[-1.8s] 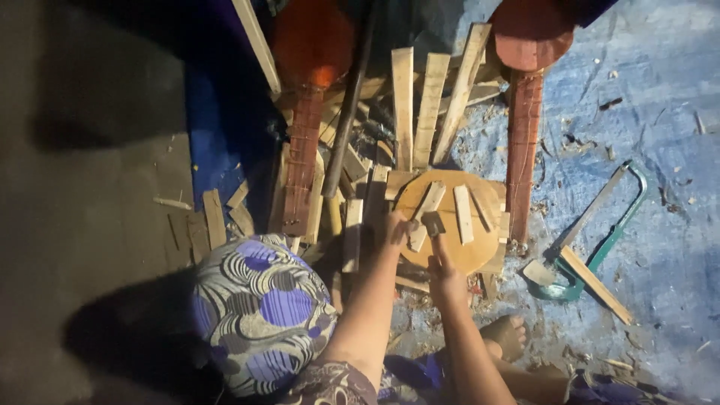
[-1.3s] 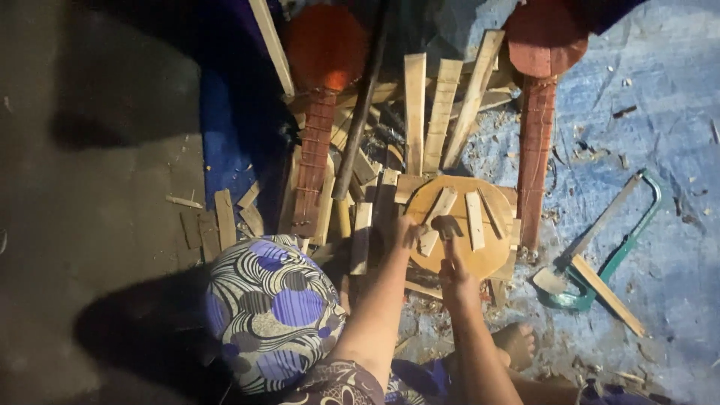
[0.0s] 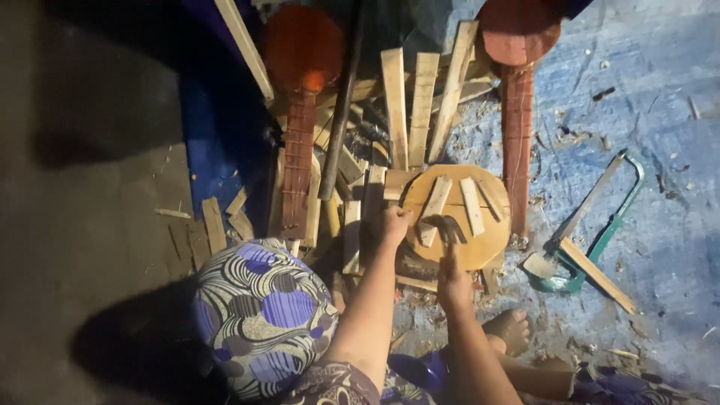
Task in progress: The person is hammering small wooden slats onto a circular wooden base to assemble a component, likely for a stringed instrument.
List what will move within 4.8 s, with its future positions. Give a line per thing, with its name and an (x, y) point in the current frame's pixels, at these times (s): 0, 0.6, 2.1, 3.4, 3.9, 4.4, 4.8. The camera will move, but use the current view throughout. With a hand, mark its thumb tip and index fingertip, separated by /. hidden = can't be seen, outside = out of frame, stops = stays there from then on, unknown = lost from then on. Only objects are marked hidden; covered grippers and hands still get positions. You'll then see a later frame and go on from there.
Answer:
claw hammer: (449, 247) (448, 231) (456, 248) (460, 233) (500, 238) (500, 234) (456, 246)
round wooden base with slats: (456, 217) (460, 213) (456, 213) (483, 238) stops
left hand: (408, 214)/(406, 221) (398, 195)/(395, 194) (395, 187)/(387, 186) (386, 187)/(378, 186) (412, 205)/(411, 203) (410, 198)/(408, 199) (404, 201)/(402, 199)
right hand: (449, 262)/(452, 227) (445, 247)/(460, 222) (445, 263)/(456, 240) (452, 247)/(460, 235) (494, 246)/(503, 231) (486, 248)/(489, 232) (449, 254)/(460, 245)

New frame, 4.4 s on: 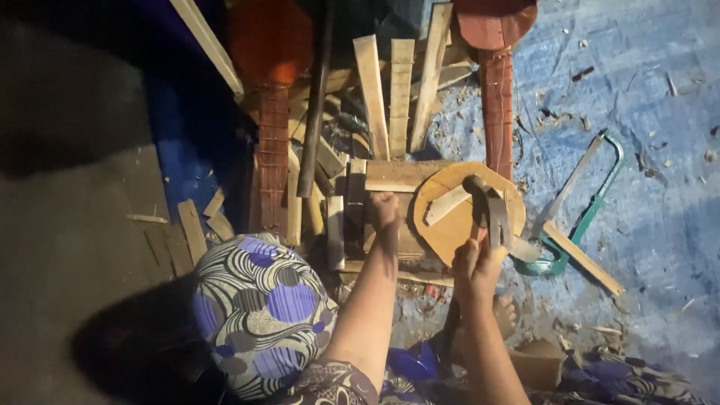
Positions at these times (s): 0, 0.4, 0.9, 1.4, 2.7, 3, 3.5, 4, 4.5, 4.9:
claw hammer: (481, 231) (440, 244) (453, 242) (422, 258) (476, 258) (480, 257) (483, 268) (476, 267) stops
left hand: (394, 198)/(391, 198) (387, 201)/(385, 199) (374, 206)/(378, 198) (378, 199)/(374, 202) (427, 219)/(430, 215) (432, 224)/(440, 223) (430, 230)/(433, 227) (432, 221)/(436, 221) stops
right hand: (468, 246)/(471, 230) (433, 252)/(443, 243) (446, 252)/(457, 242) (415, 269)/(421, 253) (473, 265)/(488, 256) (466, 266)/(481, 258) (475, 273)/(491, 261) (464, 273)/(479, 258) stops

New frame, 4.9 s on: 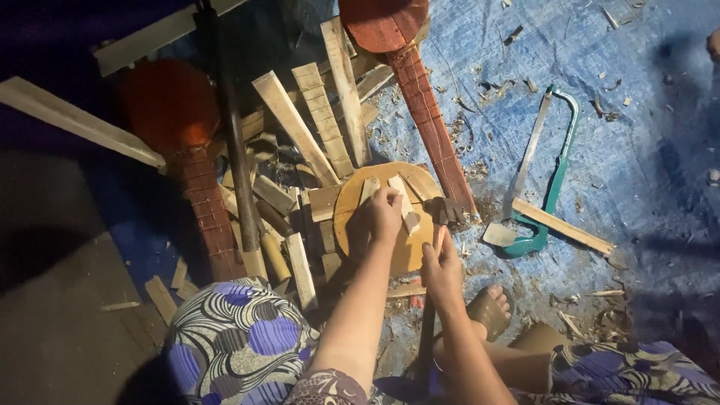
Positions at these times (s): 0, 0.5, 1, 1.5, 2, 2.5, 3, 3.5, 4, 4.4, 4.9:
claw hammer: (440, 236) (439, 236) (430, 227) (415, 221) (419, 216) (407, 217) (408, 217) (443, 219) (448, 224) (446, 216) (419, 205)
round wooden base with slats: (389, 217) (389, 217) (389, 217) (380, 219) (376, 213) (390, 213) (390, 217) (374, 226) (377, 217) (385, 224) (394, 215)
left hand: (402, 199)/(398, 196) (402, 199)/(401, 193) (401, 204)/(394, 191) (405, 202)/(398, 193) (392, 200)/(388, 195) (391, 200)/(387, 190) (395, 204)/(390, 189) (397, 210)/(391, 194) (361, 187)/(348, 170) (349, 189)/(338, 183) (347, 213)/(342, 220)
right hand: (428, 246)/(444, 226) (427, 243)/(443, 227) (416, 239)/(437, 222) (406, 234)/(420, 214) (412, 231)/(427, 209) (403, 230)/(414, 209) (404, 231)/(415, 211) (434, 231)/(448, 213) (444, 230)/(457, 215) (444, 219)/(449, 208) (425, 214)/(425, 201)

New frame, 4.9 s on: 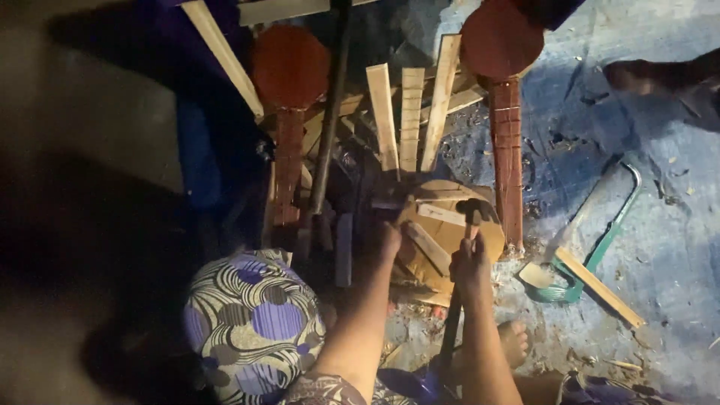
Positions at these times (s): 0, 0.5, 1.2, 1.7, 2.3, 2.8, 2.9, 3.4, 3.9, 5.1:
claw hammer: (470, 232) (470, 243) (457, 247) (456, 241) (466, 235) (462, 231) (475, 230) (492, 249) (487, 247) (468, 246)
left hand: (395, 219)/(387, 224) (432, 221)/(432, 213) (435, 219)/(434, 221) (435, 219)/(431, 224) (421, 221)/(419, 216) (422, 218)/(419, 217) (422, 218)/(422, 215) (439, 215)/(442, 217) (434, 211)/(430, 212) (435, 230)/(437, 228)
right hand: (474, 242)/(476, 230) (462, 256)/(470, 244) (452, 256)/(462, 246) (446, 253)/(460, 233) (455, 249)/(467, 232) (449, 241)/(461, 227) (462, 242)/(473, 226) (491, 255)/(500, 239) (485, 255)/(486, 243) (464, 253)/(475, 245)

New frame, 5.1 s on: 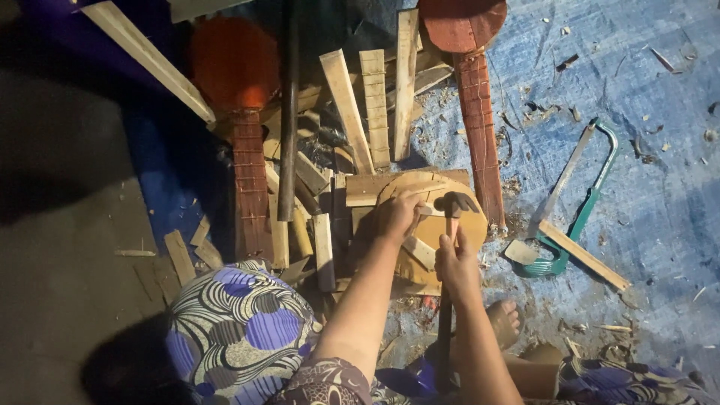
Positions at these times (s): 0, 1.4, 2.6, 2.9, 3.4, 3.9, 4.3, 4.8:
claw hammer: (452, 227) (452, 212) (504, 217) (489, 223) (480, 222) (484, 225) (481, 226) (446, 223)
left hand: (418, 215)/(420, 213) (404, 208)/(402, 203) (423, 200)/(421, 199) (418, 196)/(421, 200) (415, 194)/(415, 192) (412, 206)/(415, 208) (416, 208)/(416, 211) (418, 206)/(418, 209)
right hand: (449, 236)/(459, 226) (437, 229)/(452, 209) (498, 226)/(504, 202) (489, 233)/(491, 213) (479, 233)/(486, 213) (481, 234)/(490, 217) (475, 234)/(487, 218) (439, 235)/(449, 222)

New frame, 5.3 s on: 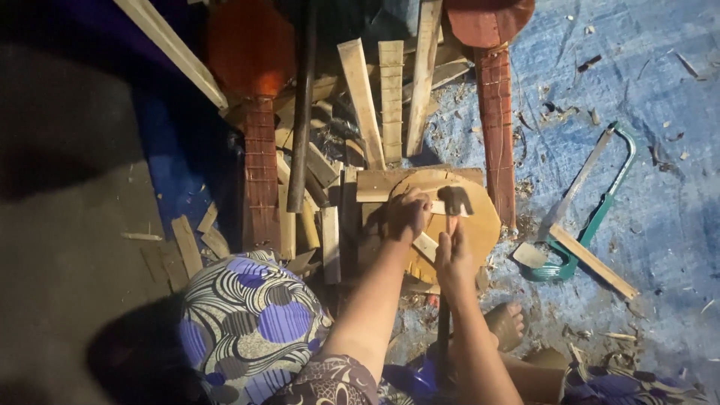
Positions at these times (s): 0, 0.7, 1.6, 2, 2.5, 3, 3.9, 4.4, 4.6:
claw hammer: (452, 223) (442, 226) (487, 226) (489, 225) (488, 228) (481, 228) (464, 222) (466, 221) (452, 223)
left hand: (429, 207)/(425, 209) (416, 210)/(419, 207) (437, 202)/(437, 203) (426, 194)/(428, 189) (427, 203)/(433, 204) (434, 209)/(433, 211) (432, 208)/(431, 214) (419, 207)/(417, 204) (417, 205)/(419, 204)
right hand: (441, 237)/(457, 220) (432, 234)/(444, 224) (485, 236)/(497, 215) (487, 234)/(497, 216) (482, 234)/(490, 221) (475, 235)/(480, 224) (455, 234)/(466, 221) (457, 235)/(468, 219) (448, 233)/(462, 220)

